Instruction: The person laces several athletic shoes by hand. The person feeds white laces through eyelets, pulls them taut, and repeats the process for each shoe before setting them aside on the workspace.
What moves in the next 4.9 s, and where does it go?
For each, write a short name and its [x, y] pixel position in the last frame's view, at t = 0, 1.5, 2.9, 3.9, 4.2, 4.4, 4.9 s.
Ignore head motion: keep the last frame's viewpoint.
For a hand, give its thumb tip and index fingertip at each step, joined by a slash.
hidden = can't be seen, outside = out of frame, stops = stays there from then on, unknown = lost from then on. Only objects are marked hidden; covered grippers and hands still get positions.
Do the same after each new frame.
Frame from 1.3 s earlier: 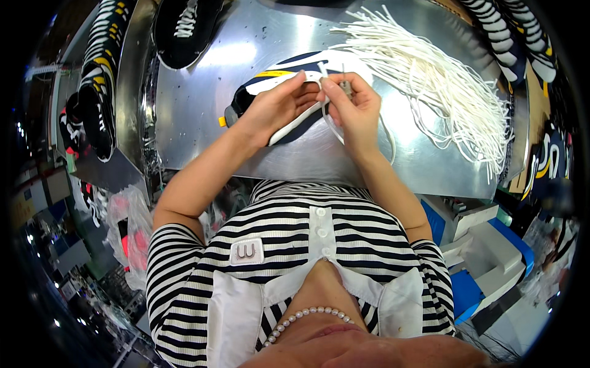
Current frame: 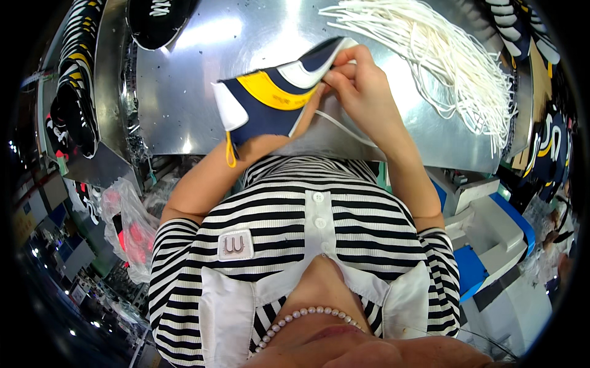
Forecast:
navy, white and yellow shoe upper: [275, 95] [251, 26] [302, 60] [281, 67] [281, 66] [290, 66] [305, 69]
white shoelace: [339, 126] [353, 97] [329, 87] [295, 106] [294, 97] [302, 95] [233, 52]
small lacing awl: hidden [395, 179] [344, 73] [368, 58] [360, 65] [361, 62] [394, 67]
left hand: [319, 88]/[325, 69] [247, 11]/outside [319, 55]/[300, 56] [291, 82]/[285, 82] [285, 73]/[281, 70] [294, 65]/[293, 62] [116, 78]/[113, 75]
right hand: [327, 73]/[334, 65] [377, 178]/[379, 173] [334, 75]/[339, 73] [329, 71]/[352, 49] [330, 77]/[344, 59] [335, 73]/[347, 60] [371, 72]/[378, 60]

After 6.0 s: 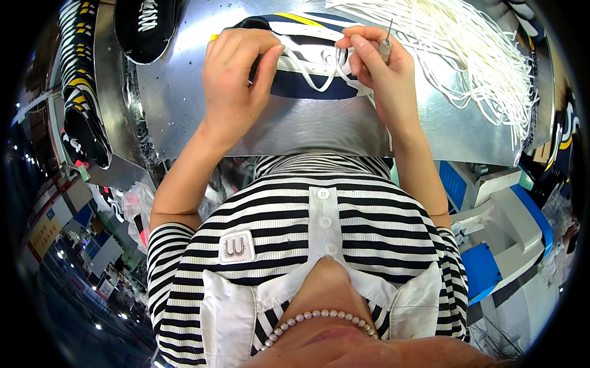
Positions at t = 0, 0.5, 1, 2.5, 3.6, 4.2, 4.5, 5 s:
navy, white and yellow shoe upper: [304, 57] [299, 64] [300, 61] [296, 65] [302, 69] [289, 70] [288, 76] [294, 80]
white shoelace: [318, 81] [332, 68] [331, 73] [216, 48] [326, 70] [326, 75] [338, 107] [327, 84]
small lacing awl: [385, 46] [364, 41] [348, 53] hidden [337, 82] [350, 78] [319, 76] [317, 64]
left hand: [278, 50]/[276, 46] [297, 44]/[300, 53] [323, 54]/[316, 56] [31, 170]/[36, 163] [304, 79]/[295, 67] [300, 92]/[300, 87] [297, 103]/[298, 100] [304, 114]/[301, 98]
right hand: [350, 39]/[344, 39] [334, 44]/[340, 34] [337, 59]/[353, 45] [347, 24]/[348, 18] [333, 90]/[339, 73] [336, 84]/[340, 70] [311, 87]/[306, 79] [372, 14]/[360, 5]

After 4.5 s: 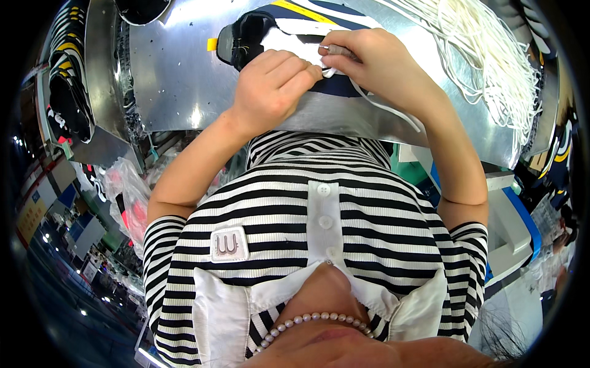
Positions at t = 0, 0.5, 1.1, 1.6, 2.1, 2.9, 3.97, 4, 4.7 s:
navy, white and yellow shoe upper: [304, 46] [311, 50] [297, 53] [301, 52] [304, 51] [311, 47] [318, 18] [321, 24] [319, 30]
white shoelace: [355, 85] [351, 57] [339, 62] [328, 57] [327, 59] [337, 51] [348, 46] [345, 51] [354, 24]
small lacing awl: [337, 51] [337, 37] [337, 21] [347, 47] [324, 43] [364, 24] [353, 118] [365, 110] [385, 45]
left hand: [310, 76]/[314, 73] [317, 89]/[318, 70] [309, 44]/[300, 28] [303, 45]/[296, 32] [298, 49]/[290, 14] [277, 45]/[284, 21] [326, 42]/[329, 28] [324, 43]/[327, 29] [337, 41]/[338, 30]
right hand: [328, 61]/[323, 52] outside [313, 32]/[313, 29] [335, 49]/[336, 40] [328, 44]/[336, 27] [346, 28]/[352, 16] [337, 105]/[340, 100] [341, 103]/[343, 97] [368, 36]/[370, 22]

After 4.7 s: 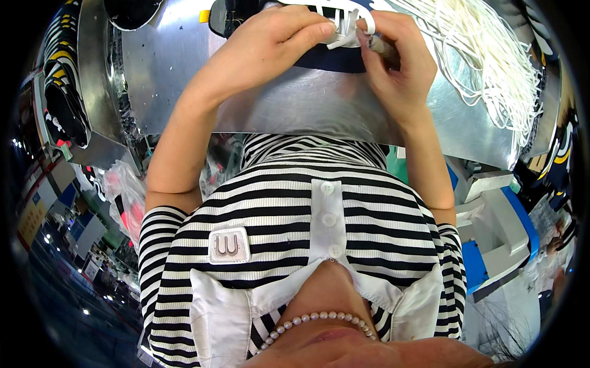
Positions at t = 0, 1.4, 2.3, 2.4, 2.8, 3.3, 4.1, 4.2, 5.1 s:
navy, white and yellow shoe upper: [309, 29] [305, 35] [313, 44] [318, 44] [291, 45] [289, 48] [298, 56] [296, 53] [302, 52]
white shoelace: [346, 23] [333, 45] [320, 47] [318, 47] [310, 48] [318, 55] [319, 60] [319, 53] [322, 56]
small lacing awl: [378, 45] [357, 68] [352, 47] [351, 44] [347, 31] [350, 27] hidden hidden [348, 44]
left hand: [327, 42]/[329, 29] [318, 60]/[313, 48] [320, 74]/[322, 64] [321, 74]/[326, 57] [298, 22]/outside [312, 36]/[295, 2] [305, 47]/[298, 8] [307, 40]/[294, 0] [315, 41]/[295, 2]
right hand: [360, 35]/[362, 20] [354, 64]/[367, 50] unknown

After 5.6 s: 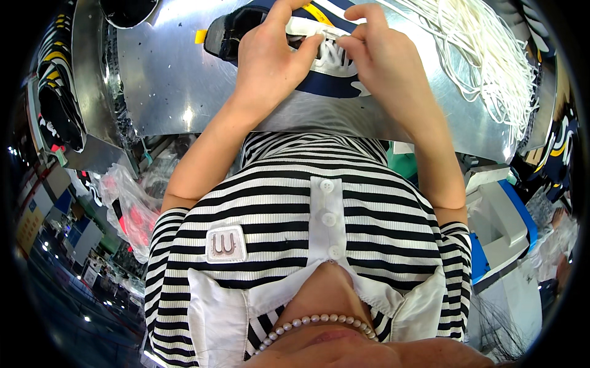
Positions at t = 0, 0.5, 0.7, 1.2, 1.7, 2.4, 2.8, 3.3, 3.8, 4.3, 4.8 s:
navy, white and yellow shoe upper: [309, 46] [318, 44] [318, 41] [318, 45] [317, 34] [305, 45] [310, 40] [305, 32] [307, 33] [306, 37] [313, 54]
white shoelace: [330, 50] [342, 44] [340, 42] [329, 51] [327, 38] [325, 40] [332, 33] [331, 26] [329, 26] [326, 35] [338, 58]
small lacing awl: [345, 39] [375, 21] [372, 21] [343, 50] [338, 87] [356, 49] [350, 67] [332, 60] [344, 65] [364, 44] [382, 26]
left hand: [317, 37]/outside [311, 32]/outside [318, 41]/outside [325, 38]/[330, 8] [309, 20]/outside [308, 62]/[302, 40] [317, 60]/[306, 40] [319, 69]/[316, 49] [310, 60]/[307, 42] [316, 75]/[319, 53] [304, 91]/[287, 78]
right hand: [350, 43]/[356, 22] [366, 22]/[367, 12] [361, 19]/[367, 10] [338, 48]/[330, 32] [325, 85]/[320, 75] [328, 45]/[332, 42] [343, 71]/[352, 65] [331, 61]/[339, 63] [345, 71]/[345, 65] [327, 64]/[336, 62] [354, 20]/[363, 10]

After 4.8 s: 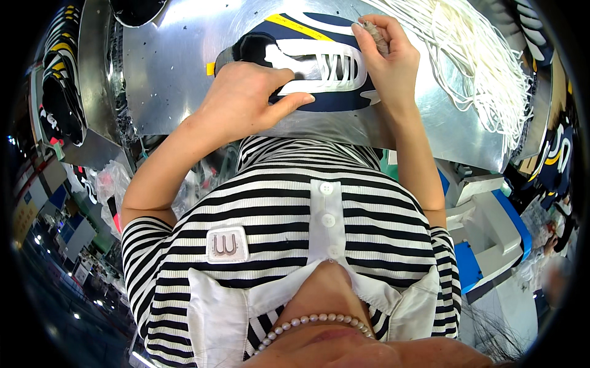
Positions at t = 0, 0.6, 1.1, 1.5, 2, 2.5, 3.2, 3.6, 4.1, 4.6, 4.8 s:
navy, white and yellow shoe upper: [309, 63] [296, 71] [299, 67] [305, 55] [236, 65] outside stops
white shoelace: [332, 66] [323, 68] [329, 63] [332, 57] [295, 48] outside outside stops
small lacing awl: [376, 37] [340, 38] [355, 33] [359, 45] [336, 12] outside outside outside outside outside [450, 12]
navy, white and yellow shoe upper: hidden hidden hidden hidden outside outside outside outside [276, 29] [277, 46] [284, 42]
left hand: [299, 98]/[284, 85] [296, 51]/[292, 49] [304, 46]/[299, 45] [295, 44]/[296, 31] [236, 55]/[252, 36] outside outside outside [201, 42]/[219, 22] [219, 67]/[211, 40] [273, 67]/[274, 44]
right hand: [349, 31]/[358, 21] [318, 46]/[324, 36] [339, 42]/[340, 38] [347, 46]/[353, 40] [324, 17]/[327, 18] outside outside outside outside outside outside

